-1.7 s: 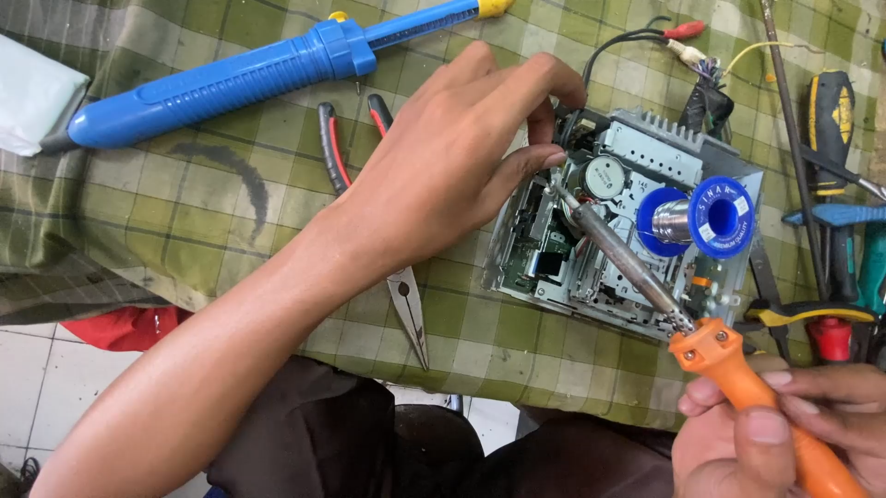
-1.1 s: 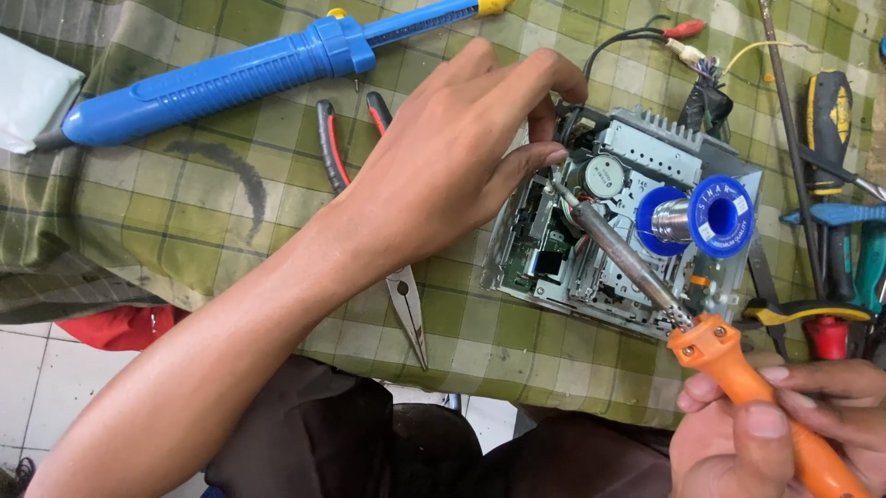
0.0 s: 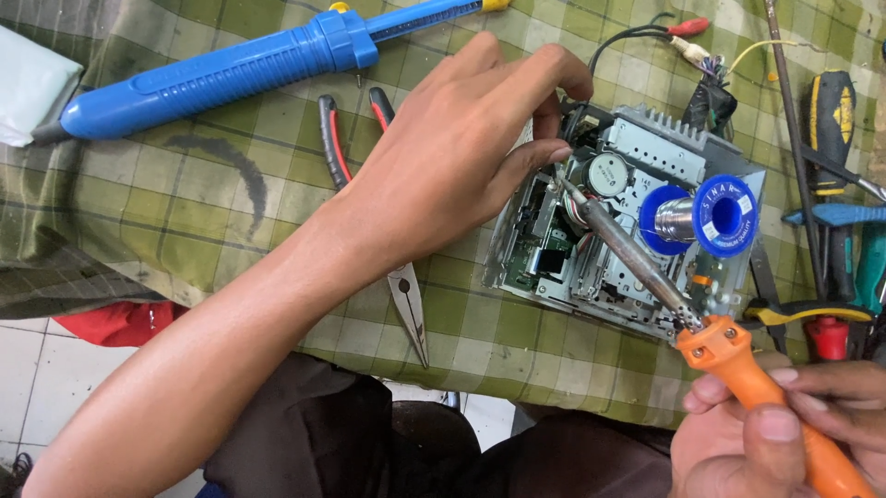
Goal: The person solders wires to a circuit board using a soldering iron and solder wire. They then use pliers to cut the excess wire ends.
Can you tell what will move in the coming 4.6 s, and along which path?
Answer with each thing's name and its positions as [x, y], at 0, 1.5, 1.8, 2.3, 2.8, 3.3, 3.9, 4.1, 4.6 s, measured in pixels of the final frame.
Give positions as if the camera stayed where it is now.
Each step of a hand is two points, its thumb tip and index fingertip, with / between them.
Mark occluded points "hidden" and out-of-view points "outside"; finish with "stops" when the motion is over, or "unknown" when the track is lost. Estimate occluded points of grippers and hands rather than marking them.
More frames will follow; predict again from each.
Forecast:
left hand: [565, 155]/[572, 102] [561, 153]/[566, 105] [566, 154]/[569, 97] [566, 156]/[574, 101] [566, 158]/[574, 104] [564, 160]/[570, 105] [563, 167]/[568, 118] [556, 180]/[547, 146] [547, 162]/[532, 147]
right hand: [777, 407]/[790, 417] [770, 404]/[792, 413] [774, 408]/[794, 415] [775, 408]/[811, 422] [772, 402]/[798, 418] [774, 403]/[799, 413] [764, 401]/[791, 412] [761, 399]/[794, 408] [775, 394]/[803, 406]

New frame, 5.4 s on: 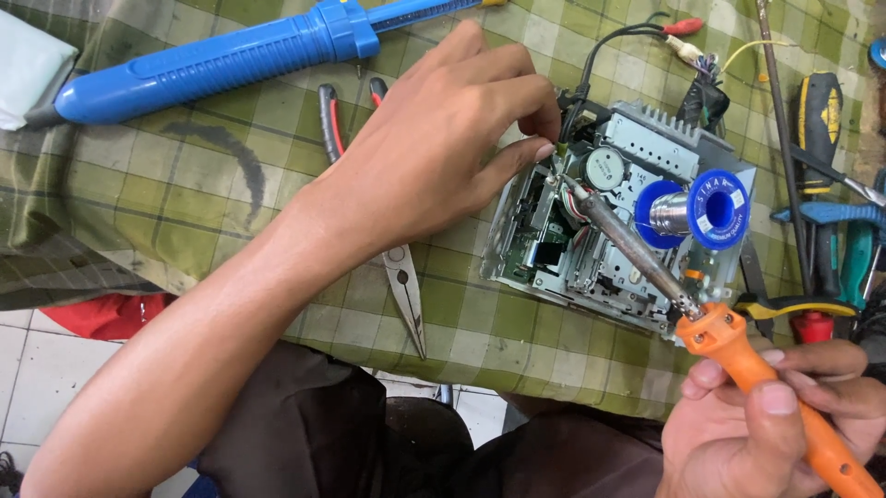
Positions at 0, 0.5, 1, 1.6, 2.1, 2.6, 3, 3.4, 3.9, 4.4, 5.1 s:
orange-handled soldering iron: [703, 322] [708, 326] [710, 328] [713, 329] [733, 336] [755, 346] [771, 360] [769, 369] [747, 363] [727, 355] [734, 365]
small wire piece: [543, 169] [544, 169] [544, 169] [544, 168] [554, 171] [564, 177] [572, 177] [585, 211] [601, 255] [601, 262] hidden
left hand: [548, 151]/[532, 140] [550, 152]/[535, 136] [548, 151]/[534, 138] [552, 152]/[538, 136] [555, 158]/[543, 141] [555, 168]/[546, 152] [543, 140]/[548, 159] [585, 217]/[598, 182] [595, 263]/[575, 213] [591, 255]/[581, 274] [594, 211]/[593, 231]
right hand: [774, 386]/[799, 398] [780, 393]/[799, 403] [777, 395]/[800, 406] [785, 395]/[807, 405] [807, 407]/[831, 418] [836, 419]/[856, 429] [857, 435]/[876, 445] [848, 441]/[869, 445] [821, 424]/[843, 435] [798, 418]/[822, 425] [817, 426]/[811, 435]

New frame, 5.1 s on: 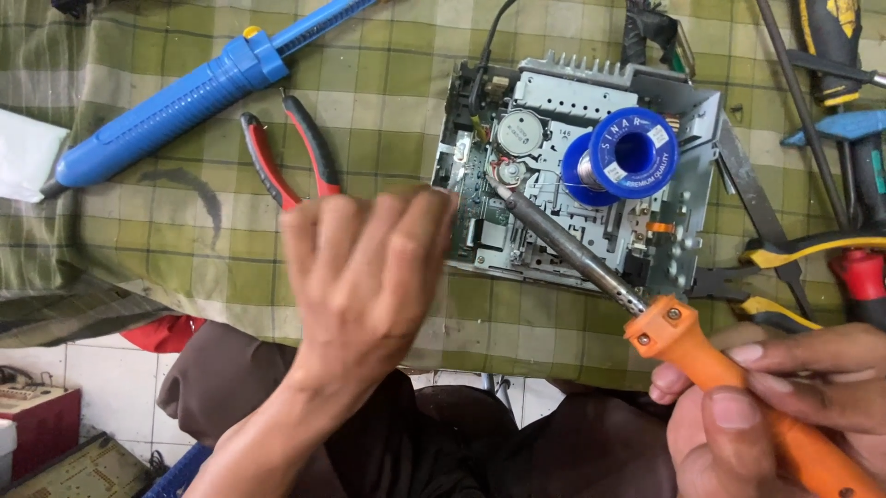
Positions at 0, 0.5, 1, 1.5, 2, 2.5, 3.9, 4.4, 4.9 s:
orange-handled soldering iron: [658, 324] [658, 320] [650, 322] [641, 326] [639, 328] [624, 322] [617, 321] [626, 322] [650, 324]
left hand: [447, 184]/[428, 206] [410, 135]/[417, 101] [412, 155]/[446, 117] [382, 134]/[454, 117] [376, 142]/[466, 120] [373, 140]/[453, 126] [389, 142]/[464, 135] [395, 146]/[470, 132] [382, 145]/[467, 130]
right hand: [742, 385]/[752, 397] [742, 385]/[773, 394] [736, 392]/[742, 392] [722, 393]/[735, 391] [715, 382]/[732, 395] [696, 382]/[718, 394] [688, 382]/[713, 398] [691, 384]/[721, 373] [721, 399]/[747, 399]

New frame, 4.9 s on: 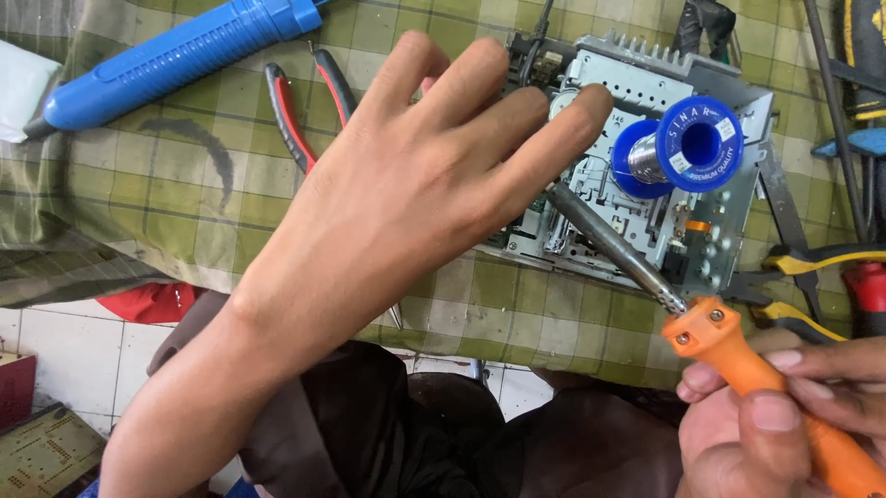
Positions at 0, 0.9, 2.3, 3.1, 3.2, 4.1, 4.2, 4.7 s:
orange-handled soldering iron: [695, 322] [706, 325] [670, 317] stops
left hand: [468, 100]/[573, 92] [481, 101]/[585, 86] [470, 119]/[575, 91] [456, 97]/[459, 135] [451, 94]/[459, 134] [442, 115]/[448, 134] [436, 115]/[447, 136] [435, 108]/[452, 151]
right hand: [775, 401]/[791, 403] [792, 408]/[806, 395] [746, 386]/[764, 400] [743, 385]/[763, 394] [742, 388]/[763, 398] [747, 386]/[758, 387] [742, 385]/[758, 388] [740, 384]/[754, 398]

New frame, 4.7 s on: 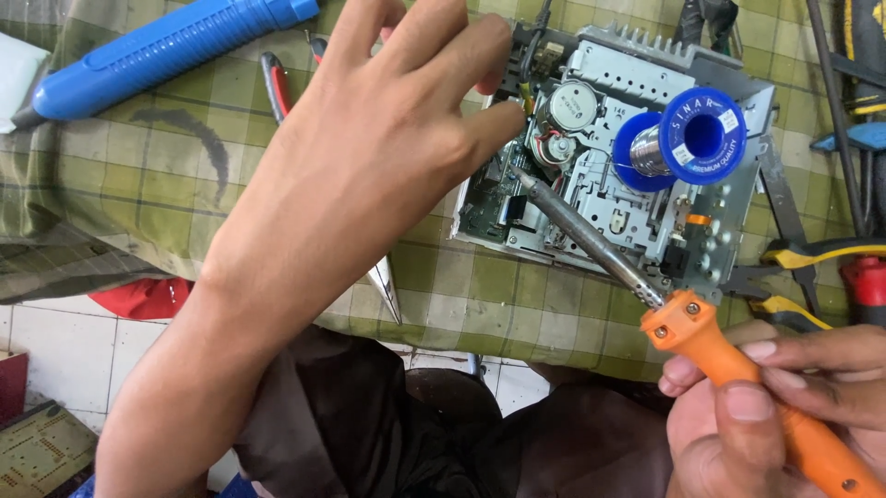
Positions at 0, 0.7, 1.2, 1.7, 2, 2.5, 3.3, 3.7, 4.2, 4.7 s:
orange-handled soldering iron: [671, 315] [674, 317] [666, 311] [664, 311] [667, 311] [666, 309] [651, 307] [670, 307] [681, 308] [758, 343]
left hand: [439, 98]/[456, 142] [445, 91]/[478, 128] [499, 89]/[570, 84] [486, 86]/[568, 70] [471, 85]/[564, 69] [473, 90]/[561, 74] [466, 99]/[557, 77] [463, 104]/[557, 75] [463, 104]/[557, 75] [498, 102]/[567, 57]
right hand: [745, 379]/[758, 392] [751, 383]/[769, 399] [752, 386]/[767, 388] [747, 383]/[762, 385] [749, 388]/[760, 398] [750, 383]/[773, 388] [737, 381]/[753, 382] [757, 388]/[784, 388] [769, 389]/[788, 383] [850, 428]/[870, 438]

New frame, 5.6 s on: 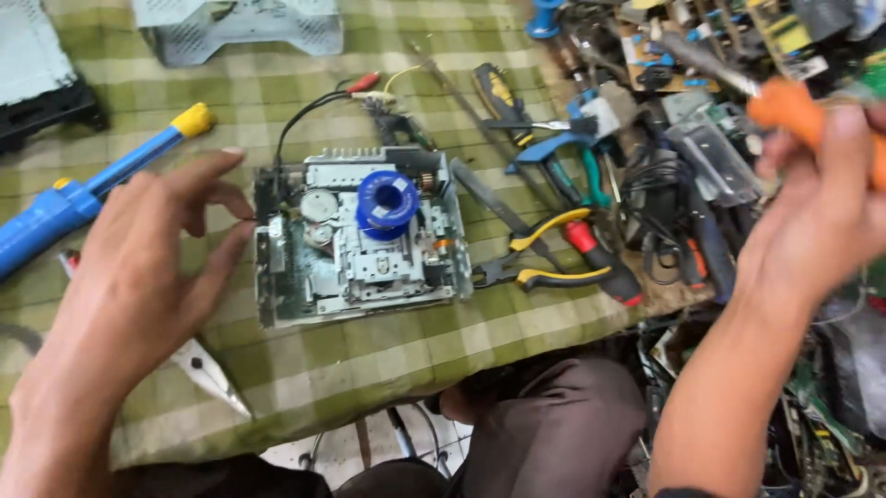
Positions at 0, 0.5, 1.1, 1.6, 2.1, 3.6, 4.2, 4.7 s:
orange-handled soldering iron: [775, 101] outside [639, 9] [583, 28] [583, 28] hidden hidden hidden
yellow and black cutting pliers: [533, 261] [533, 261] [533, 261] [533, 261] [531, 257] [459, 294] [477, 281] [492, 287]
small wire piece: hidden hidden hidden hidden hidden [322, 272] [335, 277] [314, 296]
left hand: [248, 241]/[235, 157] [231, 247]/[209, 153] [233, 263]/[204, 191] [259, 265]/[230, 202] [246, 261]/[198, 196] [298, 261]/[290, 241] [336, 282]/[312, 236] [314, 309]/[307, 288]
right hand: [845, 113]/[855, 112] outside [636, 13]/[640, 12] [562, 125]/[589, 69] [524, 303]/[523, 274] [403, 327]/[432, 303] [432, 290]/[438, 248] [454, 301]/[476, 274]

